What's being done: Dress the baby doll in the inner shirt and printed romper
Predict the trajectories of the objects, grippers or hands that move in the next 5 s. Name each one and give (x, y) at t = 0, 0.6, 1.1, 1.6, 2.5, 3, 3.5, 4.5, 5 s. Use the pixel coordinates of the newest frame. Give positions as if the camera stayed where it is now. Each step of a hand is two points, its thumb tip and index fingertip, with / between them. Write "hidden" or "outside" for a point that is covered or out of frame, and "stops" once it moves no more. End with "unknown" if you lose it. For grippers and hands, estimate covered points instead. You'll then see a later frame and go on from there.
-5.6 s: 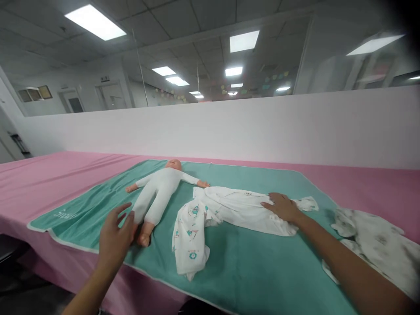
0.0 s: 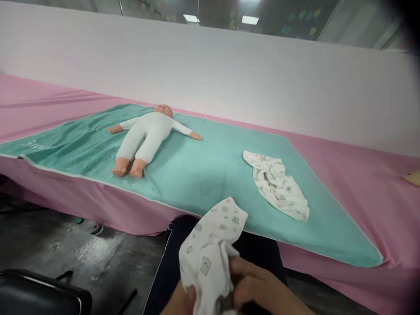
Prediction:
white shirt with pale green print: (210, 249) (213, 258) (204, 263) (207, 269) (249, 292) (240, 284) outside (300, 297) (271, 245)
white printed baby pants: (277, 185) (268, 177) (316, 190) (330, 201) stops
left hand: (198, 275)/(205, 252) (211, 292)/(209, 259) (188, 247)/(199, 242) (184, 260)/(197, 265) (161, 261)/(175, 258) (127, 310)/(88, 239) (243, 253)/(285, 265) (195, 205)/(209, 191) (207, 182)/(201, 188)
right hand: outside (271, 185)/(275, 178) (326, 219)/(328, 210) (226, 282)/(227, 294) unknown

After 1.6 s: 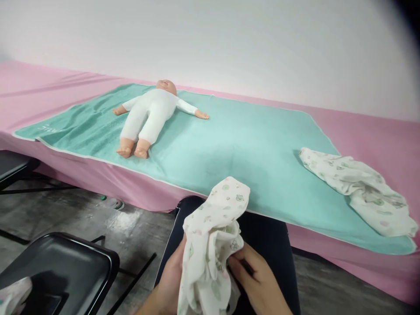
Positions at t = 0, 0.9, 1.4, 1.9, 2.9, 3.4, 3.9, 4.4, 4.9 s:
white shirt with pale green print: (211, 245) (253, 268) (243, 267) outside (317, 290) (283, 229) (249, 148) (241, 136) (242, 135)
left hand: (189, 235)/(202, 241) (169, 235)/(182, 233) (120, 283)/(75, 213) (247, 238)/(307, 260) (189, 181)/(207, 166) (206, 156)/(201, 164) (221, 109)/(213, 114) (225, 120)/(223, 117) (247, 149)/(246, 152)

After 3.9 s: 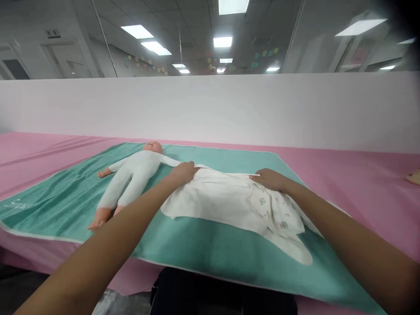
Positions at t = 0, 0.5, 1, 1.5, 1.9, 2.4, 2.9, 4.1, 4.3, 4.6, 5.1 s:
white shirt with pale green print: (230, 199) (222, 186) (222, 185) (220, 189) (227, 189) (228, 189) (223, 188) stops
left hand: (199, 167)/(193, 170) (205, 173)/(203, 170) (227, 202)/(227, 204) (194, 179)/(190, 178) (197, 173)/(197, 171) (201, 181)/(199, 186) unknown

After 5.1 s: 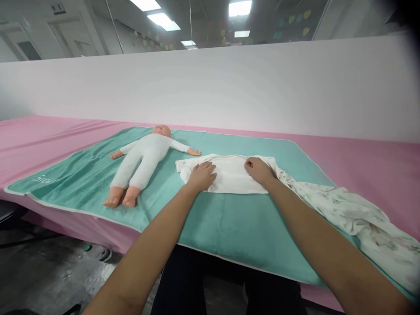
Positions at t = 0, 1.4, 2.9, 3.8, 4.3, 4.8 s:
baby doll: (150, 151) (150, 151) (150, 151) (150, 151) (145, 148) (223, 157)
white shirt with pale green print: (231, 174) (233, 173) (233, 176) (201, 174) stops
left hand: (215, 174)/(217, 168) (204, 167)/(210, 167) (204, 168)/(209, 169) (132, 152)/(139, 154) (133, 151)/(139, 149) (208, 163)/(210, 154)
right hand: (246, 165)/(246, 167) (215, 189)/(221, 191) (255, 187)/(264, 195) unknown

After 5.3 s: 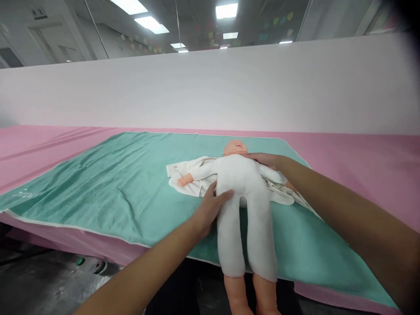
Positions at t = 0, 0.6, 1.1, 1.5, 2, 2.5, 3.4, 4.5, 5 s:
baby doll: (240, 179) (239, 183) (248, 180) (244, 181) (242, 180) (238, 175) (226, 176) (206, 172) (205, 174)
white shirt with pale green print: (200, 178) (200, 185) (194, 180) (188, 183) (199, 181) (196, 175) (226, 177) (243, 182) (255, 183)
left hand: (232, 192)/(228, 180) (188, 169)/(187, 170) (183, 157)/(184, 157) (194, 157)/(196, 154) (202, 164)/(201, 168) (211, 171)/(209, 174) (247, 153)/(242, 156) (237, 153)/(244, 152) (238, 161)/(243, 159)
right hand: (242, 156)/(236, 165) (194, 182)/(198, 176) (198, 166)/(210, 165) (200, 168)/(204, 168) (266, 163)/(268, 177) (255, 168)/(252, 172) (240, 166)/(234, 162) (256, 172)/(257, 169) (279, 151)/(280, 157)

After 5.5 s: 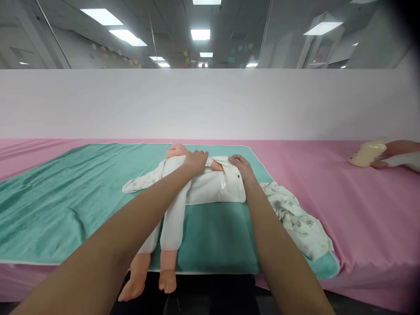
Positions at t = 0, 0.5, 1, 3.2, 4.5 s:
baby doll: (173, 179) (178, 183) (180, 184) hidden (170, 189)
white shirt with pale green print: (213, 186) (206, 190) (210, 180) (209, 181) (152, 184)
left hand: (203, 164)/(205, 159) (219, 171)/(219, 171) (219, 166)/(216, 162) unknown
right hand: (230, 158)/(232, 160) (214, 168)/(211, 168) (219, 174)/(222, 169) (201, 179)/(204, 178) (179, 170)/(185, 180)

